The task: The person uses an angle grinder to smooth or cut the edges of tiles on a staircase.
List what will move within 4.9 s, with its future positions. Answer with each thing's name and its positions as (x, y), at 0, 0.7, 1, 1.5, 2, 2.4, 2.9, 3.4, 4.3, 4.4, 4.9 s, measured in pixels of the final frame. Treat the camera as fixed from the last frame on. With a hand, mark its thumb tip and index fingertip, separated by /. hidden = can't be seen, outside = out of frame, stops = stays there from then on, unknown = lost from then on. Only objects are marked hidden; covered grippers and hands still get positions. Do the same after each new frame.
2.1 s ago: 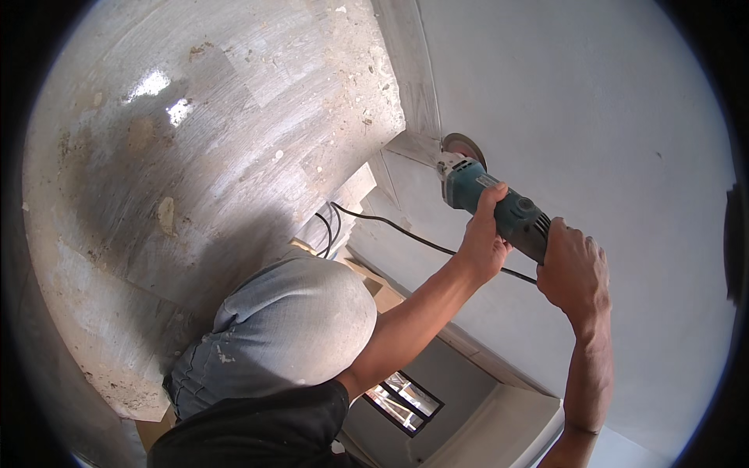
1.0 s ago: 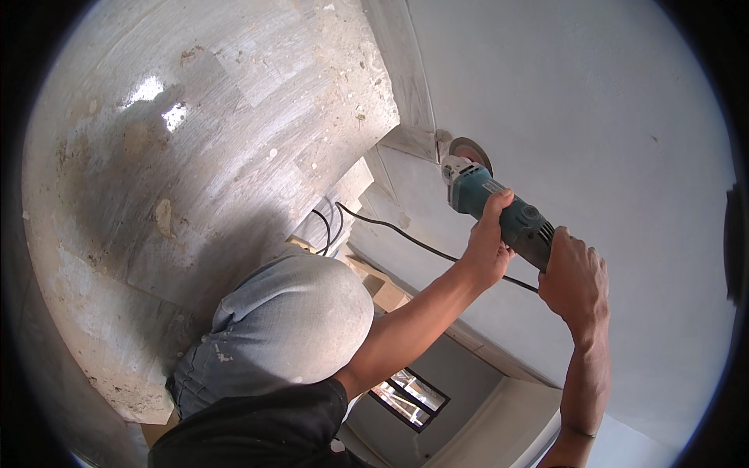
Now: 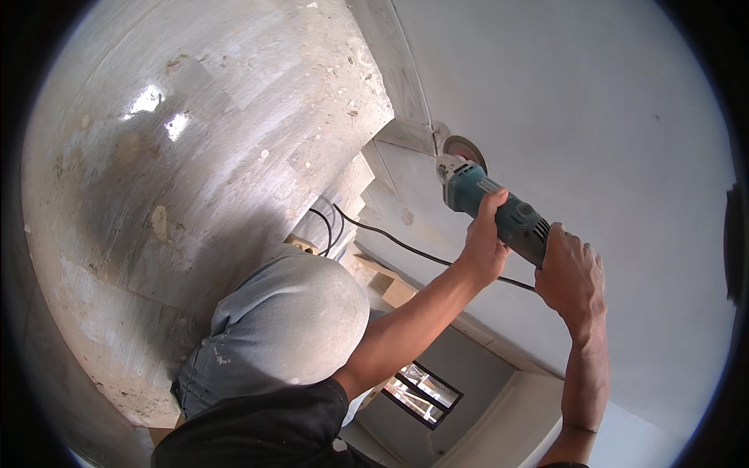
teal corded angle grinder: (504, 213) (504, 220) (495, 206) (502, 218) (501, 223) (493, 220) (495, 224) (494, 207) (488, 230) (484, 230) (458, 234)
left hand: (500, 191)/(508, 200) (500, 198)/(509, 208) (489, 188)/(500, 199) (499, 200)/(507, 207) (498, 201)/(506, 210) (492, 207)/(499, 216) (489, 205)/(498, 215) (491, 200)/(497, 199) (477, 208)/(491, 219) (475, 208)/(487, 219) (457, 217)/(454, 222)
right hand: (557, 262)/(557, 252) (552, 268)/(554, 259) (546, 256)/(547, 245) (548, 267)/(551, 256) (545, 270)/(548, 259) (535, 269)/(538, 258) (537, 273)/(541, 262) (545, 255)/(545, 246) (524, 274)/(526, 264) (518, 273)/(520, 262) (481, 273)/(484, 264)

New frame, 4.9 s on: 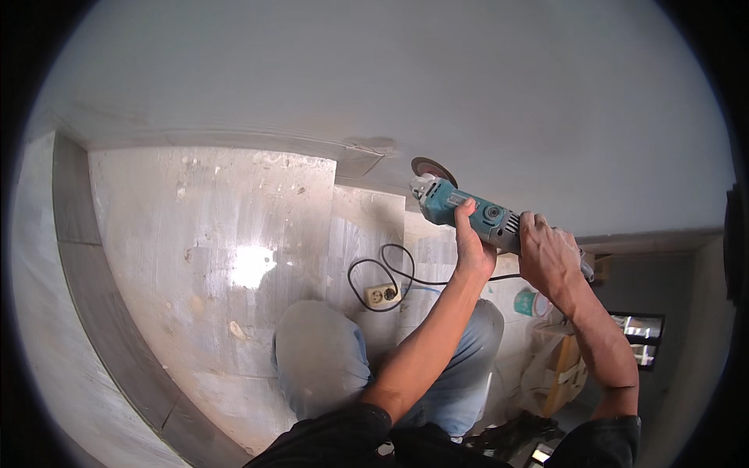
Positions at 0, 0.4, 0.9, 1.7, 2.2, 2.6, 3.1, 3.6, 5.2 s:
teal corded angle grinder: (482, 216) (462, 221) (447, 226) (443, 231) (440, 224) (428, 229) (421, 234) (417, 233) (438, 202)
left hand: (465, 201)/(478, 202) (451, 207)/(454, 207) (441, 210)/(443, 212) (447, 217)/(446, 221) (439, 211)/(437, 213) (432, 217)/(430, 219) (419, 220)/(420, 223) (416, 219)/(420, 223) (440, 195)/(436, 191)
right hand: (534, 245)/(533, 231) (507, 245)/(506, 235) (481, 254)/(483, 241) (476, 265)/(481, 250) (474, 255)/(478, 240) (461, 259)/(465, 244) (454, 261)/(455, 247) (449, 257)/(449, 246) (476, 225)/(479, 214)

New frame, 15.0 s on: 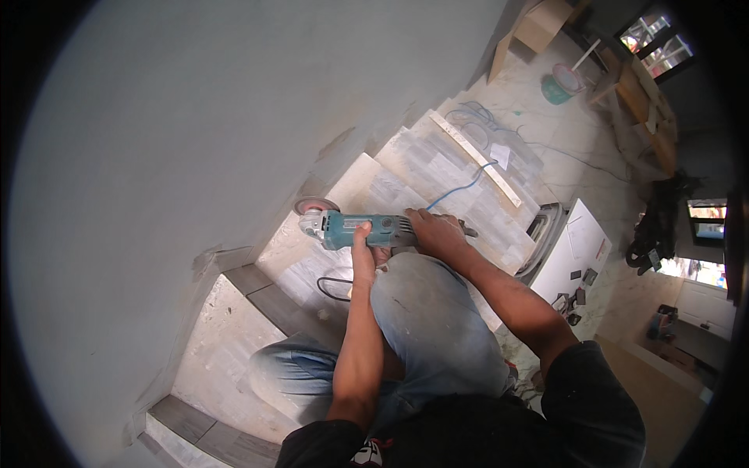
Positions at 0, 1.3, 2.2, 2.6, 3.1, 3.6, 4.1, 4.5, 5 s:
teal corded angle grinder: (370, 230) (260, 358) (439, 202) (453, 161) (411, 165) (382, 159) (381, 155) (377, 147) (366, 148)
left hand: (366, 225)/(373, 221) (245, 360)/(259, 319) (442, 187)/(426, 173) (457, 152)/(452, 149) (418, 157)/(415, 157) (383, 153)/(379, 154) (380, 149)/(377, 151) (378, 139)/(375, 141) (366, 142)/(360, 143)
right hand: (415, 242)/(410, 212) (366, 343)/(321, 290) (531, 187)/(489, 145) (517, 153)/(486, 121) (463, 155)/(435, 135) (423, 151)/(402, 136) (417, 146)/(402, 134) (412, 136)/(398, 126) (402, 136)/(387, 126)

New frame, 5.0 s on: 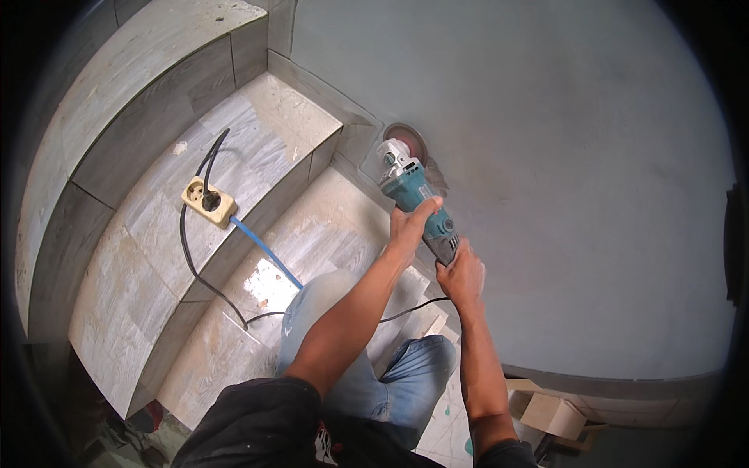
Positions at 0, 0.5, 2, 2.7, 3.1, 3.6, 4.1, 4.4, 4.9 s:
teal corded angle grinder: (421, 208) (424, 203) (423, 195) (420, 196) (422, 208) (425, 216) (421, 205) (428, 225) (411, 210)
left hand: (437, 200)/(428, 199) (439, 196)/(431, 193) (435, 190)/(429, 186) (431, 188)/(427, 191) (434, 199)/(429, 200) (437, 209)/(431, 209) (433, 197)/(429, 200) (444, 221)/(438, 218) (427, 207)/(420, 202)
right hand: (440, 263)/(453, 241) (444, 257)/(456, 239) (439, 259)/(454, 232) (435, 259)/(451, 235) (435, 268)/(452, 243) (437, 274)/(452, 251) (434, 265)/(452, 241) (439, 286)/(456, 262) (427, 271)/(444, 246)

